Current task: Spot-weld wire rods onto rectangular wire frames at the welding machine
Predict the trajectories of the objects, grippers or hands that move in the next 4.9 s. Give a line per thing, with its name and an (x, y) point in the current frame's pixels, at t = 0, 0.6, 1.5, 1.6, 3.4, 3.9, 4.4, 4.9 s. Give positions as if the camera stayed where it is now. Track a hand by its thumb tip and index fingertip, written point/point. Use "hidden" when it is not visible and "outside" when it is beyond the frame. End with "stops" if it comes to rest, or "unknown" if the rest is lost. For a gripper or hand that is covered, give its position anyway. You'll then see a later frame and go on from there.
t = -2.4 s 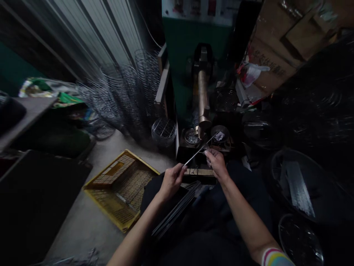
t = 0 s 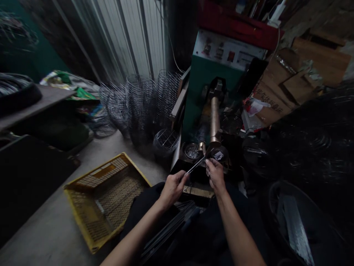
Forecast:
rectangular wire frame with crossbar: (202, 160) (208, 156) (174, 172) (142, 178) hidden hidden hidden hidden
rectangular wire frame: hidden hidden hidden hidden hidden (207, 182) (231, 225) (190, 228)
left hand: (188, 175)/(183, 184) (194, 172)/(190, 180) (172, 186)/(173, 188) (135, 193)/(136, 196) unknown
right hand: (206, 160)/(207, 164) (211, 158)/(213, 163) (194, 204)/(195, 208) (190, 215)/(192, 219) (293, 225)/(295, 226) (280, 227)/(281, 230) (292, 227)/(289, 222) (301, 241)/(300, 228)

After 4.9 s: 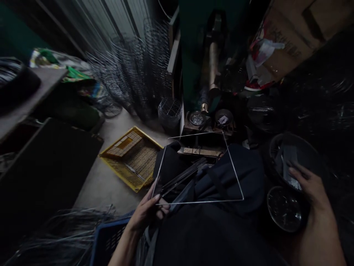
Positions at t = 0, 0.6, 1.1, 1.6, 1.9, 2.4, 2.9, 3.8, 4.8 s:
rectangular wire frame: (198, 167) (205, 158) (214, 158) (215, 157) (216, 158) (214, 155) (211, 154) (209, 148) (202, 89)
straight wire rod: (289, 161) (241, 151) (217, 153) (207, 154) (207, 155) (217, 154) (212, 152) (212, 146) (203, 88)
left hand: (162, 194)/(157, 180) (175, 185)/(166, 170) (182, 182)/(174, 167) (184, 181)/(176, 167) (184, 181)/(177, 167) (184, 183)/(175, 167) (182, 186)/(172, 168) (183, 183)/(176, 166) (182, 111)/(179, 102)
right hand: (289, 168)/(291, 161) (245, 183)/(241, 163) (220, 185)/(215, 167) (222, 187)/(215, 168) (223, 188)/(215, 170) (219, 192)/(215, 170) (217, 194)/(211, 173) (215, 188)/(210, 168) (212, 112)/(213, 104)

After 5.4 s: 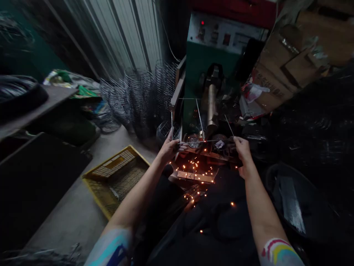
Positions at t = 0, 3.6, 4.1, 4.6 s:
rectangular wire frame: (201, 120) (202, 162) (198, 162) (204, 150)
left hand: (181, 141)/(173, 130) (189, 166)/(191, 170) stops

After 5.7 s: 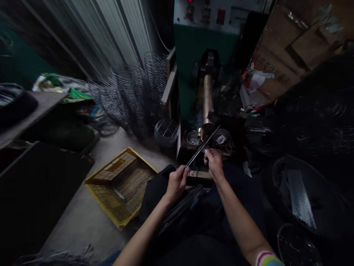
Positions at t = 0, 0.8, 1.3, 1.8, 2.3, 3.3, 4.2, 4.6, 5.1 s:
rectangular wire frame: (202, 148) (198, 148) (197, 148) (200, 145) (200, 144) (83, 213) hidden hidden hidden
rectangular wire frame: hidden hidden hidden hidden hidden hidden (173, 192) (205, 174) (205, 191)
left hand: (188, 169)/(189, 173) (187, 166)/(190, 169) (188, 164)/(190, 168) (192, 160)/(193, 164) (192, 155)/(194, 159) (89, 205)/(94, 204) (156, 195)/(152, 198) (192, 170)/(192, 170) unknown
right hand: (206, 150)/(206, 155) (204, 146)/(206, 151) (204, 145)/(205, 149) (207, 142)/(209, 146) (208, 140)/(210, 145) (194, 201)/(197, 201) (285, 184)/(287, 186) (281, 196)/(285, 195) (289, 197)/(290, 191)

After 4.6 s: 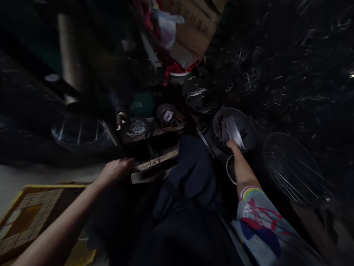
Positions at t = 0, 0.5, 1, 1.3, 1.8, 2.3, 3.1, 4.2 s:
rectangular wire frame: (152, 161) (155, 178) (160, 199) (139, 199) (136, 191) (134, 192) (138, 187) (146, 185)
straight wire rod: hidden hidden hidden (210, 138) (169, 166) (164, 164) (166, 162) (145, 182)
right hand: (224, 141)/(226, 140) (228, 140)/(228, 135) (218, 151)/(217, 142) (213, 159)/(213, 146) (185, 196)/(172, 182) (183, 195)/(170, 184) (186, 197)/(171, 185) (173, 224)/(150, 217)

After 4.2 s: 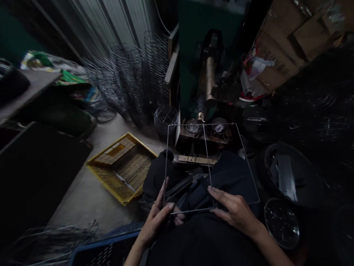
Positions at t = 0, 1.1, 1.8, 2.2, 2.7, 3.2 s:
rectangular wire frame: (208, 166) (205, 149) (200, 101) stops
straight wire rod: (209, 163) (207, 149) (200, 101) (197, 103) (195, 99) (196, 100)
left hand: (174, 202)/(165, 183) (178, 182)/(168, 163) (176, 121)/(169, 111) (175, 122)/(167, 113) stops
right hand: (216, 209)/(208, 188) (211, 185)/(207, 169) (209, 123)/(208, 113) (208, 123)/(208, 114) (208, 121)/(209, 114) (226, 108)/(227, 105)

